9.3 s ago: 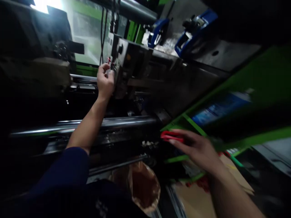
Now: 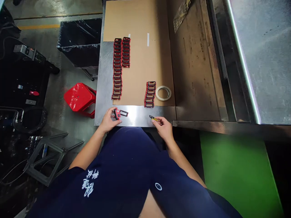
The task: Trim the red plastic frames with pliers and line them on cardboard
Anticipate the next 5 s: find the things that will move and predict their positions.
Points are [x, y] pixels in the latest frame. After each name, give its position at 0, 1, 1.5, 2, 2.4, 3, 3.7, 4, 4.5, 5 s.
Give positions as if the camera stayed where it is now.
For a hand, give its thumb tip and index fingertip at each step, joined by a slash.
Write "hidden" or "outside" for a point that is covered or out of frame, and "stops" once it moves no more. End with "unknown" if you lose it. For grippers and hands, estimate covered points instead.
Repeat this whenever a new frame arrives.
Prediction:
small yellow-handled pliers: [154, 119] [135, 119] [136, 127] [138, 128] [137, 128] [135, 128] [144, 122] [151, 123] [147, 124] [147, 131]
red and black plastic frame: [116, 114] [127, 120] [127, 122] [130, 122] [129, 121] [128, 120] [130, 79] [129, 72] [127, 68] [127, 68]
left hand: [121, 121]/[117, 108] [126, 128]/[131, 109] [128, 137]/[131, 112] [132, 136]/[134, 112] [131, 137]/[133, 111] [130, 135]/[131, 110] [135, 85]/[125, 77] [133, 74]/[122, 67] [125, 68]/[126, 69] [124, 114]/[129, 111]
right hand: [152, 119]/[153, 119] [136, 118]/[133, 119] [137, 133]/[136, 133] [134, 133]/[134, 132] [135, 133]/[133, 132] [135, 133]/[130, 131] [147, 126]/[146, 125] [153, 128]/[152, 126] [149, 128]/[147, 126] [150, 134]/[147, 136]

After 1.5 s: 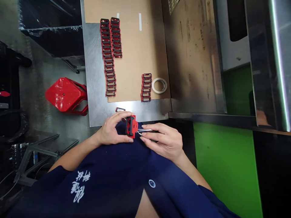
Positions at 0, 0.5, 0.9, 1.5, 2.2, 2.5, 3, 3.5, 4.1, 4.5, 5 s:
small yellow-handled pliers: [142, 131] [143, 131] [143, 131] [141, 132] [147, 121] [153, 122] [150, 123] [148, 128] [144, 123] [137, 125] [141, 128]
red and black plastic frame: [131, 126] [135, 126] [134, 125] [132, 124] [125, 73] [122, 64] [119, 59] stops
red and black plastic frame: [121, 110] [121, 110] [121, 110] [121, 110] [121, 110] [121, 110] [121, 110] [123, 109] [136, 118] [136, 117] [131, 117]
left hand: [133, 141]/[134, 114] [137, 140]/[138, 114] [137, 141]/[136, 113] [135, 139]/[134, 112] [130, 79]/[119, 71] [126, 66]/[113, 58] [117, 60]/[117, 60] [121, 112]/[126, 107] [136, 130]/[136, 107] [133, 127]/[136, 109] [132, 130]/[133, 106]
right hand: [143, 137]/[143, 137] [141, 137]/[140, 137] [142, 138]/[139, 136] [141, 138]/[136, 136] [150, 126]/[149, 125] [157, 127]/[156, 125] [152, 127]/[150, 125] [151, 131]/[149, 133] [144, 127]/[143, 126] [142, 128]/[141, 129] [143, 132]/[142, 131]

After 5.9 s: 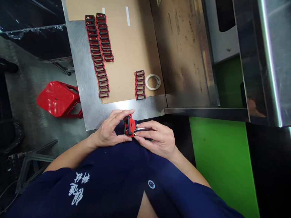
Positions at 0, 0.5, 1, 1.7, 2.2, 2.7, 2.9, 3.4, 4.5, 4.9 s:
small yellow-handled pliers: [139, 130] [136, 132] [113, 140] [123, 125] [140, 119] [138, 126] [136, 127] [135, 125] [130, 134] [127, 132]
red and black plastic frame: [129, 125] [125, 128] [97, 136] [105, 118] [116, 65] [111, 63] stops
red and black plastic frame: [140, 73] [140, 73] [140, 73] [140, 73] [140, 73] [140, 73] [136, 67] [127, 116] [124, 126] [124, 124]
left hand: [133, 140]/[133, 110] [129, 142]/[130, 112] [110, 145]/[106, 119] [114, 130]/[108, 105] [119, 68]/[110, 62] [129, 75]/[134, 73] [134, 71]/[136, 71] [125, 130]/[128, 106] [122, 140]/[129, 116] [122, 137]/[127, 113]
right hand: [137, 135]/[136, 135] [134, 138]/[131, 138] [112, 145]/[109, 144] [124, 130]/[130, 130] [142, 122]/[143, 124] [140, 129]/[140, 130] [138, 130]/[138, 131] [135, 129]/[134, 130] [127, 138]/[126, 138] [127, 136]/[124, 136]

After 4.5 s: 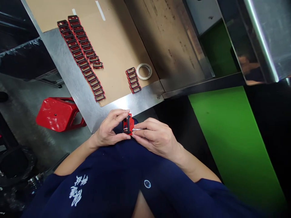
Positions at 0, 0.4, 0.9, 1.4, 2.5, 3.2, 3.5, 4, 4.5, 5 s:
small yellow-handled pliers: [136, 130] [133, 129] [141, 116] [139, 122] [132, 124] [134, 131] [134, 132] [133, 133] [131, 132] [134, 123]
red and black plastic frame: [129, 124] [127, 121] [114, 83] [101, 72] stops
red and black plastic frame: [130, 71] [130, 71] [130, 71] [130, 71] [124, 125] [126, 128] [125, 128] [125, 130] [124, 127] [115, 88]
left hand: [131, 138]/[130, 113] [129, 135]/[128, 110] [118, 88]/[109, 81] [122, 77]/[126, 70] [129, 136]/[134, 113] [129, 139]/[132, 114] [128, 139]/[132, 114] [129, 140]/[132, 116] [128, 138]/[128, 114] [120, 91]/[110, 84]
right hand: [135, 134]/[133, 135] [133, 133]/[131, 133] [143, 120]/[145, 119] [140, 125]/[143, 127] [134, 128]/[137, 128] [133, 136]/[132, 137] [133, 136]/[132, 136] [132, 138]/[130, 139] [132, 135]/[132, 136] [136, 126]/[140, 128]

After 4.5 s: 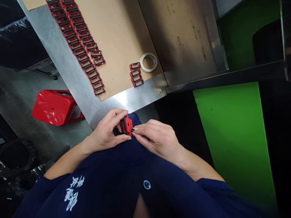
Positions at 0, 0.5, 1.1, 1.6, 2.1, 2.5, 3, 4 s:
small yellow-handled pliers: [135, 130] [137, 119] [136, 120] [142, 113] [136, 129] [135, 128] [132, 129] [141, 116]
red and black plastic frame: [127, 125] [115, 81] [103, 67] stops
red and black plastic frame: [135, 65] [135, 65] [136, 64] [124, 99] [126, 124] [126, 124] [125, 123] [108, 70]
left hand: [130, 135]/[131, 110] [121, 84]/[111, 76] [130, 68]/[134, 66] [123, 107]/[120, 97] [131, 135]/[129, 113] [131, 136]/[129, 113] [129, 136]/[127, 112] [114, 69]/[99, 63]
right hand: [135, 133]/[135, 134] [139, 123]/[143, 125] [138, 124]/[141, 127] [144, 118]/[145, 119] [134, 134]/[133, 134] [134, 134]/[132, 134] [133, 134]/[129, 134] [144, 119]/[144, 122]

